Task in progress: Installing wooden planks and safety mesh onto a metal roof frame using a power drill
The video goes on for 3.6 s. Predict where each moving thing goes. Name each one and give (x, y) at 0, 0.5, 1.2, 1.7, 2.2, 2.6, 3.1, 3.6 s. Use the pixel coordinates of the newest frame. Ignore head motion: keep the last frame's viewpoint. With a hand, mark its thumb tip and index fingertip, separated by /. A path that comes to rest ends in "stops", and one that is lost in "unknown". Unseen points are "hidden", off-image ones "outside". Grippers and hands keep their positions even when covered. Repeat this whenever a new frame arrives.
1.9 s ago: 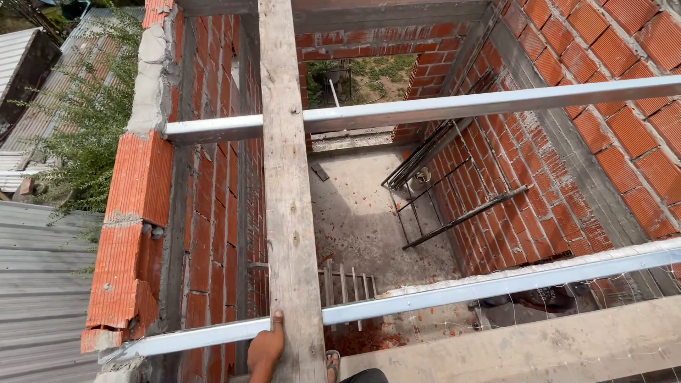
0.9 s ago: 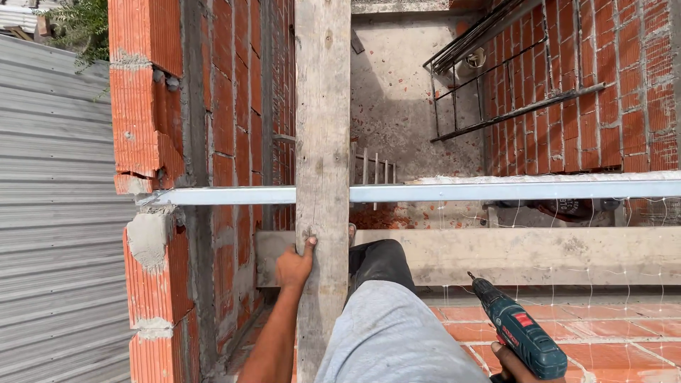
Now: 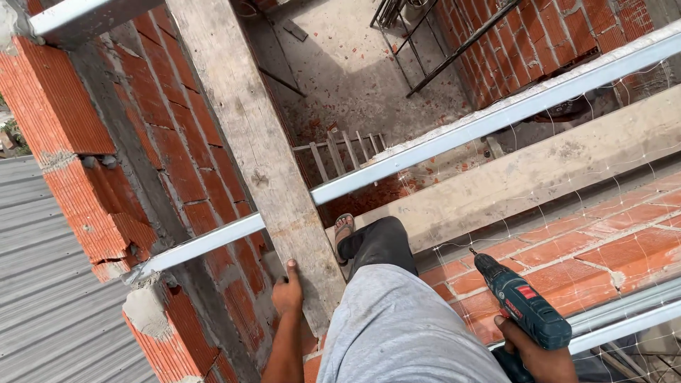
weathered wooden plank: (243, 112) (240, 99) (245, 75) (217, 28) (196, 11) outside (182, 3) (158, 2)
teal cordless drill: (524, 309) (537, 316) (398, 198) (260, 118) (258, 125) (262, 127) (253, 135) (236, 118)
left hand: (289, 262)/(284, 280) (254, 158)/(244, 175) (267, 139)/(264, 155) (276, 163)/(274, 172) (266, 169)/(267, 174) (264, 168)/(269, 178) (263, 175)/(268, 186) (235, 160)/(244, 172)
right hand: (497, 321)/(509, 340) (512, 326)/(518, 330) (386, 226)/(392, 205) (251, 141)/(269, 101) (252, 133)/(294, 110) (237, 86)/(272, 101) (226, 95)/(254, 101) (206, 77)/(245, 89)

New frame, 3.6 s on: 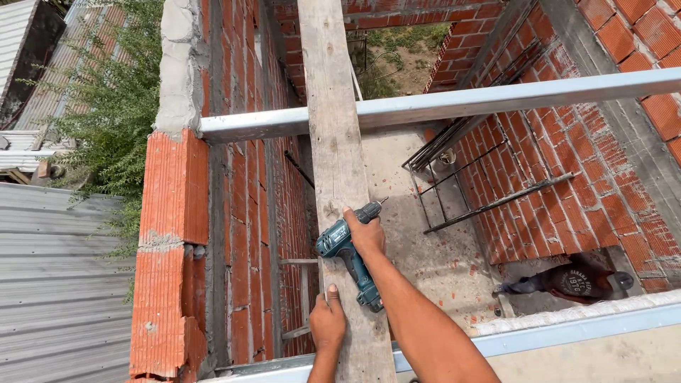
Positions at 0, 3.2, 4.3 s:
weathered wooden plank: (336, 144) (339, 187) (339, 187)
teal cordless drill: (349, 248) (337, 255) (355, 259)
left hand: (331, 288)/(325, 299) (356, 351)/(329, 328) outside
right hand: (347, 209)/(366, 224) outside (350, 299)/(374, 289)

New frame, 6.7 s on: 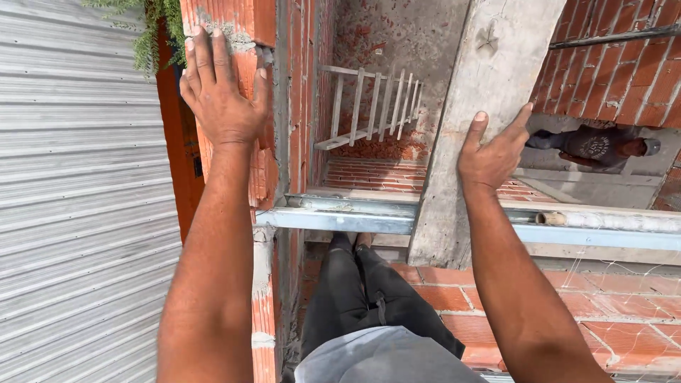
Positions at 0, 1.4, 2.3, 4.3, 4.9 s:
left hand: (260, 71)/(218, 35) (276, 8)/outside (269, 9)/outside (404, 59)/(386, 4) outside
right hand: (483, 115)/(531, 106) (480, 125)/(526, 116) (480, 121)/(529, 109) (472, 114)/(517, 104) (494, 108)/(522, 98)

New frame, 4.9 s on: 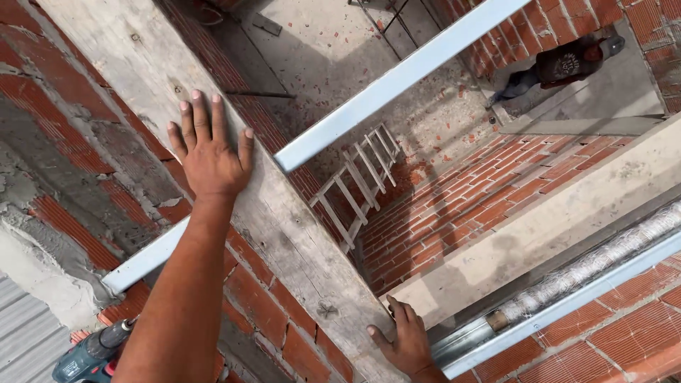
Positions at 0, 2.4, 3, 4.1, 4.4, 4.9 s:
roll of white mesh netting: (596, 266) (596, 266) (660, 266) outside outside outside
right hand: (371, 327)/(388, 296) (459, 306)/(444, 306) (476, 308)/(469, 301) (467, 293)/(465, 292) (453, 292)/(460, 297) (457, 272)/(466, 273)

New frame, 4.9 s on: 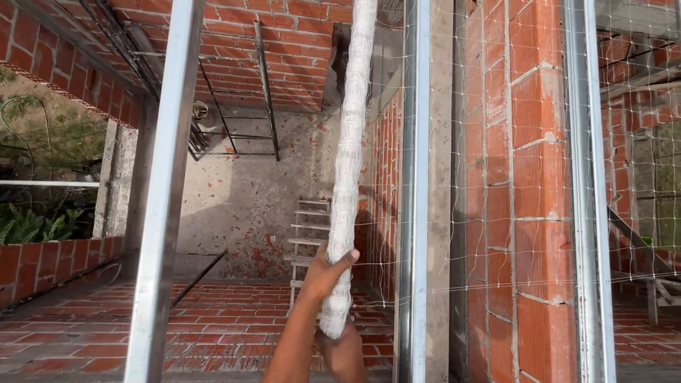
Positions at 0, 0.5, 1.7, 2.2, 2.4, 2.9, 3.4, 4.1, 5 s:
roll of white mesh netting: (350, 144) (324, 140) (237, 97) (197, 80) (190, 80) (153, 101) (184, 145) (194, 154) (201, 158)
left hand: (354, 254)/(332, 246) (321, 265)/(315, 258) (229, 262)/(220, 252) (170, 285)/(195, 284) (143, 289)/(163, 284) (131, 299)/(166, 305) outside outside outside
right hand: (319, 334)/(329, 325) (291, 333)/(299, 324) (210, 302)/(233, 273) (160, 260)/(210, 244) (154, 265)/(199, 243) (139, 290)/(108, 262) (181, 264)/(156, 253) (184, 261)/(163, 252) (195, 264)/(175, 254)

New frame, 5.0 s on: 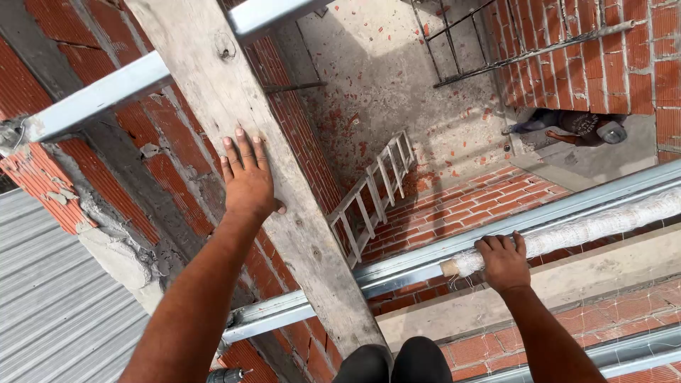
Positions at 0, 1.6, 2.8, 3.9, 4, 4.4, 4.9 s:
roll of white mesh netting: (580, 231) (567, 236) (617, 209) (653, 193) (658, 188) (665, 160) outside
left hand: (283, 209)/(256, 137) (289, 208)/(258, 142) (338, 209)/(339, 176) (473, 231)/(471, 235) (470, 222)/(468, 234) (462, 207)/(470, 209) (523, 179)/(506, 217)
right hand: (481, 265)/(480, 243) (493, 259)/(482, 246) (475, 238)/(479, 240) (513, 249)/(510, 250) (518, 238)/(496, 240) (483, 203)/(487, 223) (558, 174)/(555, 195)

